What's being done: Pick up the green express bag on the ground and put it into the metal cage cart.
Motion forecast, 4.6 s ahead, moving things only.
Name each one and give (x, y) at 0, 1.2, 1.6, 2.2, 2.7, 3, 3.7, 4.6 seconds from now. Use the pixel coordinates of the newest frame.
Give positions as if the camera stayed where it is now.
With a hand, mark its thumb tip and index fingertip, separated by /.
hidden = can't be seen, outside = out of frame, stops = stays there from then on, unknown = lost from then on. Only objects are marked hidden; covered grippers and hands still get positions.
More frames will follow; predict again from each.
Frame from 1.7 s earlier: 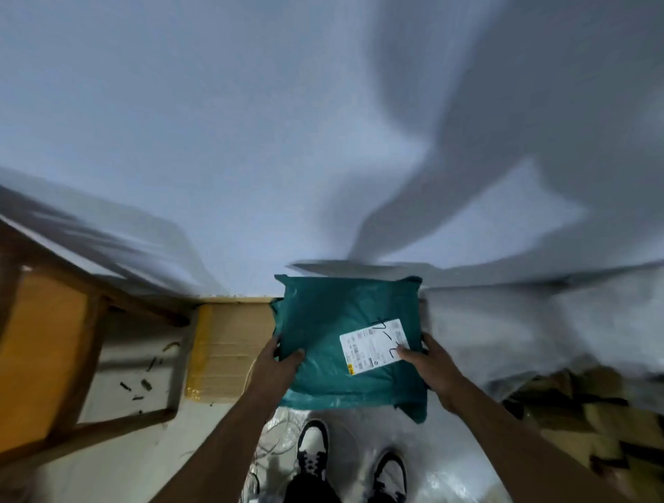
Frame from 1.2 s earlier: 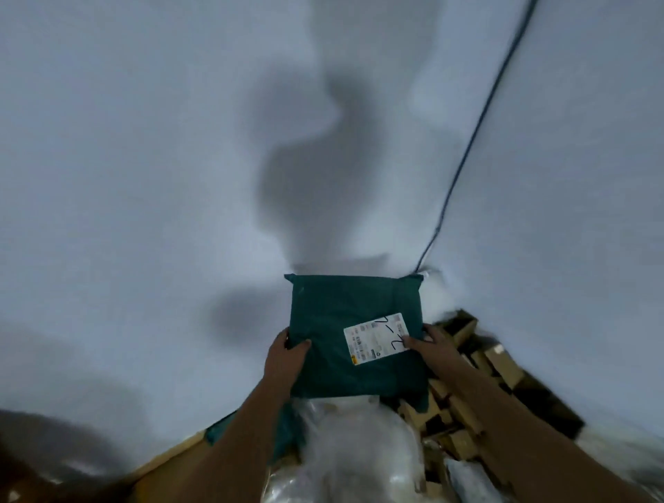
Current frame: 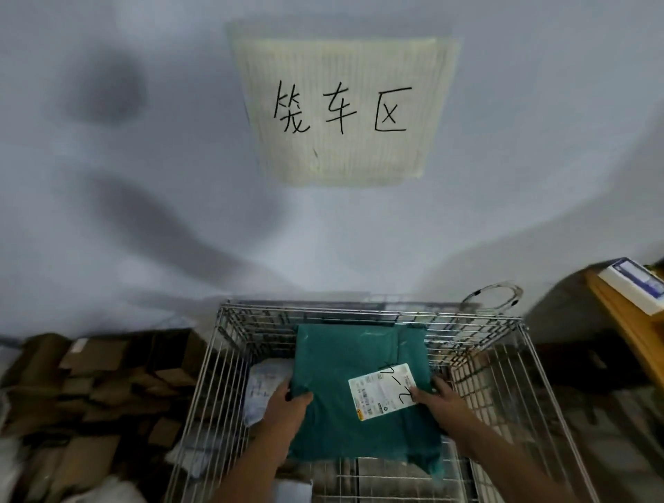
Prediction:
green express bag marked 2-2: (363, 394) (341, 371) stops
left hand: (311, 396)/(300, 380) (62, 354)/(70, 348) unknown
right hand: (408, 393)/(419, 381) (177, 336)/(206, 329) outside outside outside outside outside outside

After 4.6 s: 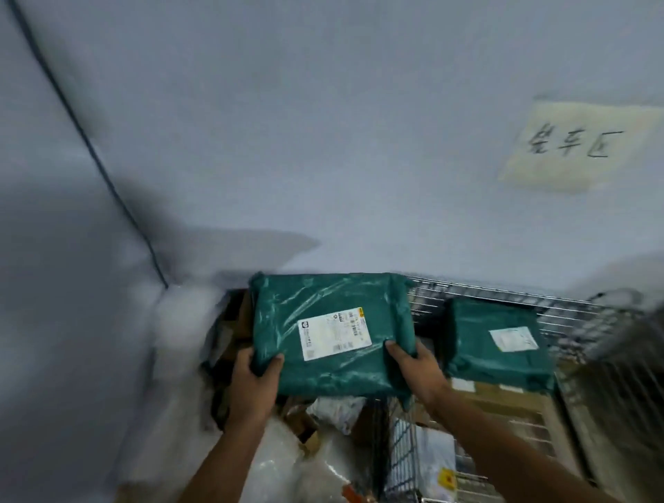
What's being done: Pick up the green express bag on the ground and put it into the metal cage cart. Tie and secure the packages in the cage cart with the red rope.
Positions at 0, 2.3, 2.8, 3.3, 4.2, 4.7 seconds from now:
green express bag with plain white label: (332, 334) (420, 342) (414, 349) stops
left hand: (281, 357)/(266, 349) (453, 383)/(448, 368) unknown

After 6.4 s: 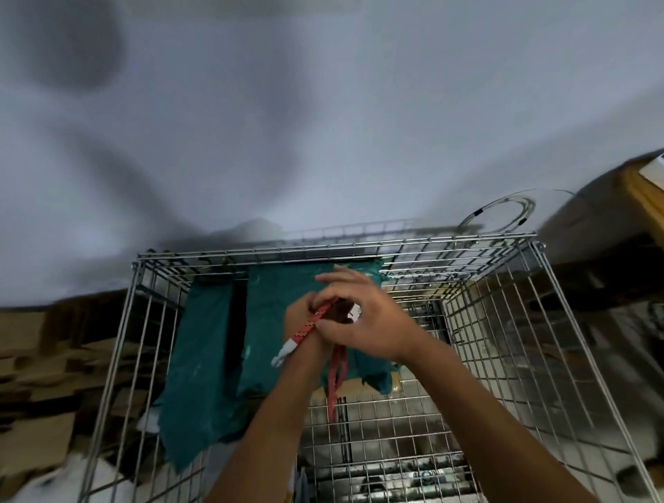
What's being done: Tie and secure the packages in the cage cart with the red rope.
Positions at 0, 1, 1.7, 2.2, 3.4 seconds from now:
red rope with hooks: (334, 358) (267, 393) (264, 387) stops
left hand: (334, 307)/(343, 305) (220, 283)/(216, 308) (253, 263)/(257, 243) (248, 262)/(252, 266) (248, 269)/(241, 252)
right hand: (321, 322)/(317, 307) (279, 277)/(271, 289) (261, 256)/(265, 263) (262, 261)/(260, 260) (265, 260)/(252, 265)

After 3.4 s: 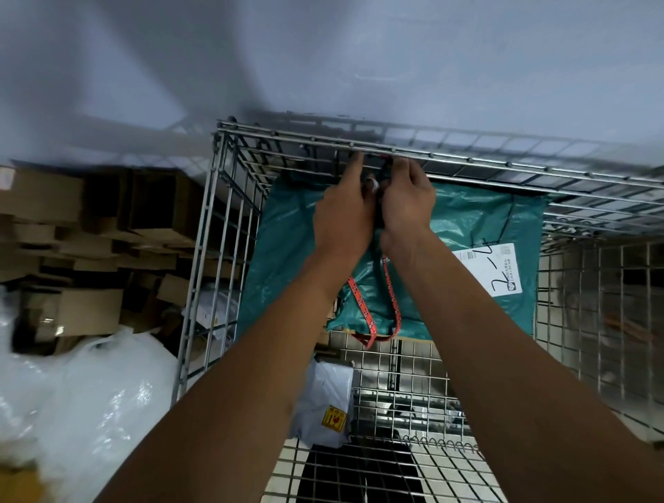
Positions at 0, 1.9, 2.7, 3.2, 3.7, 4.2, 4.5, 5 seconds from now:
red rope with hooks: (373, 337) (410, 294) (426, 454) (389, 463) (385, 495) (428, 424) (436, 405) (434, 375)
left hand: (373, 177)/(361, 147) outside/(361, 491) outside outside outside outside outside outside
right hand: (395, 168)/(381, 171) (396, 379)/(389, 387) outside outside outside outside outside outside

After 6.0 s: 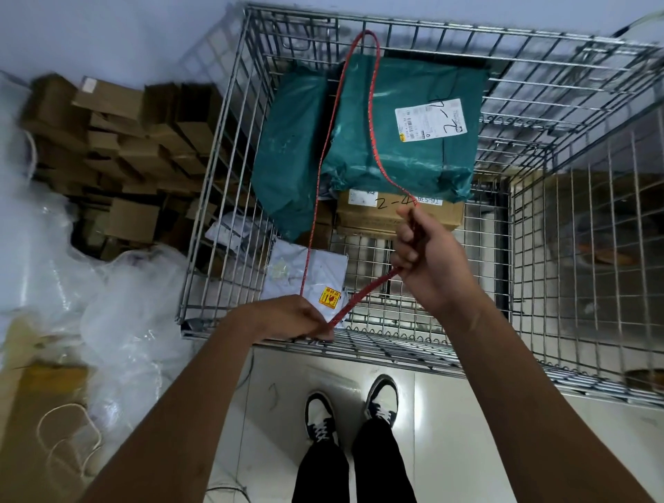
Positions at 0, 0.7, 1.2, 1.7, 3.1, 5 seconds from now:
red rope with hooks: (376, 156) (381, 164) (378, 157) (378, 156) (371, 160) (436, 181)
left hand: (338, 330)/(329, 342) (344, 322)/(342, 330) (417, 301)/(419, 312) (430, 327)/(423, 345) (413, 357)/(409, 355) (512, 334)/(501, 335)
right hand: (412, 211)/(395, 213) (389, 245)/(378, 241) (400, 278)/(396, 288) (459, 321)/(458, 323) (464, 331)/(473, 344) (517, 357)/(519, 359)

